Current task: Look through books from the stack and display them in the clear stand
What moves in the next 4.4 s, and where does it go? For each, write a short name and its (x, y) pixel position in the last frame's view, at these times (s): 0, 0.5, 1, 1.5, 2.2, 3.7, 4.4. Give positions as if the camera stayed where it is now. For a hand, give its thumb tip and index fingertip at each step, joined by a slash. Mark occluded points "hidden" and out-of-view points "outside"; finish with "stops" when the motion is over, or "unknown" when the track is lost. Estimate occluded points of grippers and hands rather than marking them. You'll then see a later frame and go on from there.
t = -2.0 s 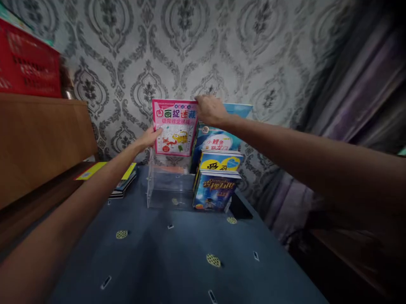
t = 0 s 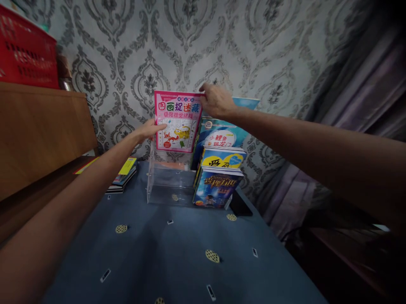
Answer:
yellow workbook with red stripe: (126, 165) (126, 165) (126, 165) (126, 165) (126, 165) (126, 165) (102, 167)
left hand: (167, 127)/(167, 127) (168, 128)/(167, 125) (168, 128)/(166, 126) (166, 120)/(166, 120) (167, 129)/(168, 129) (170, 128)/(171, 124) (139, 167)/(134, 161)
right hand: (203, 97)/(198, 94) (201, 102)/(194, 95) (198, 107)/(192, 97) (196, 104)/(190, 100) (191, 118)/(190, 120) (172, 200)/(165, 203) (159, 227)/(152, 226)

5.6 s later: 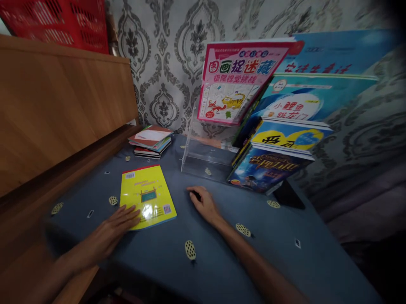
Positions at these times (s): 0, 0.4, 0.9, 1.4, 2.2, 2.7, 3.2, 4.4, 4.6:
yellow workbook with red stripe: (147, 194) (168, 214) (185, 209) (188, 207) (191, 207) stops
left hand: (123, 232)/(142, 221) (141, 259)/(167, 257) (150, 228)/(175, 238) (156, 215)/(174, 211) (176, 183)/(179, 179) (178, 182)/(180, 179) (180, 182)/(184, 180) (204, 185)/(211, 181) (203, 185)/(212, 183)
right hand: (191, 193)/(185, 191) (183, 213)/(178, 205) (192, 224)/(191, 206) (196, 222)/(196, 207) (199, 208)/(200, 195) (198, 203)/(200, 191) (204, 203)/(205, 201) (211, 201)/(207, 198) (214, 199)/(208, 193)

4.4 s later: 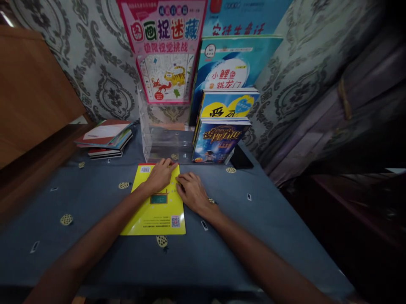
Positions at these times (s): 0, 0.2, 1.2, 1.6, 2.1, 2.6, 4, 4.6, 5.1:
yellow workbook with red stripe: (156, 196) (156, 196) (156, 195) (156, 195) (155, 197) (155, 197) (143, 209) (146, 209) (146, 208)
left hand: (170, 171)/(177, 165) (170, 171)/(178, 166) (167, 182)/(179, 180) (170, 208)/(185, 207) (161, 247)/(183, 247) (122, 220)/(134, 206) (178, 221)/(178, 211) (181, 217)/(182, 218) (180, 213)/(180, 221)
right hand: (177, 185)/(174, 183) (180, 182)/(175, 178) (184, 179)/(174, 170) (186, 181)/(174, 175) (184, 181)/(174, 176) (112, 273)/(114, 236) (181, 200)/(170, 205) (186, 192)/(179, 196) (187, 190)/(179, 196)

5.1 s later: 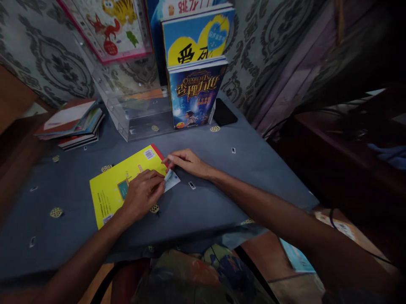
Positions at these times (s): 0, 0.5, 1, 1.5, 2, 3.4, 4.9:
yellow workbook with red stripe: (128, 183) (127, 184) (131, 188) (131, 183) (135, 174) stops
left hand: (164, 180)/(167, 187) (164, 181)/(167, 187) (126, 177)/(132, 171) (119, 187)/(120, 177) (130, 191)/(127, 179) (142, 201)/(148, 198) (130, 193)/(129, 179)
right hand: (166, 156)/(162, 165) (165, 162)/(163, 169) (167, 188)/(164, 186) (161, 156)/(158, 161) (154, 146)/(147, 149) (161, 185)/(145, 188) (152, 209)/(143, 197)

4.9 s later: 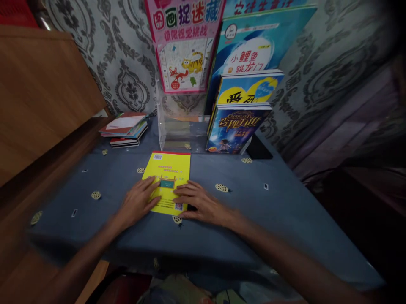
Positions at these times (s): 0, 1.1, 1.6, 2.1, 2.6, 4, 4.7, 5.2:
yellow workbook with red stripe: (166, 180) (164, 182) (167, 187) (175, 209) (175, 212) (182, 192) stops
left hand: (159, 197)/(160, 184) (159, 169)/(160, 160) (159, 175)/(161, 165) (167, 193)/(170, 181) (167, 193)/(171, 180) (161, 172)/(163, 166) stops
right hand: (178, 219)/(171, 204) (171, 184)/(168, 172) (165, 240)/(157, 211) (192, 258)/(171, 252) (192, 210)/(179, 204) (197, 186)/(195, 176) (172, 170)/(165, 159) (199, 166)/(193, 157)

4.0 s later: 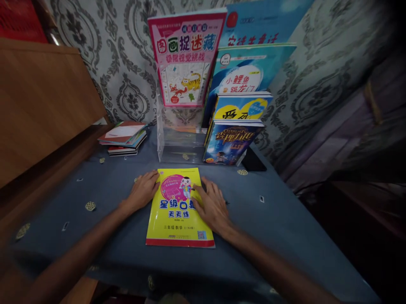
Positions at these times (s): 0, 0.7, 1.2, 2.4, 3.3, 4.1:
yellow workbook with red stripe: (180, 203) (180, 205) (179, 204) (176, 199) (173, 190) (173, 191)
left hand: (158, 183)/(161, 176) (158, 181)/(162, 176) (158, 181)/(161, 176) (150, 234)/(155, 215) (148, 222)/(152, 203) (179, 182)/(181, 174)
right hand: (194, 197)/(192, 188) (170, 180)/(163, 169) (197, 177)/(190, 168) (187, 176)/(185, 170) (192, 178)/(186, 172) (192, 178)/(187, 172)

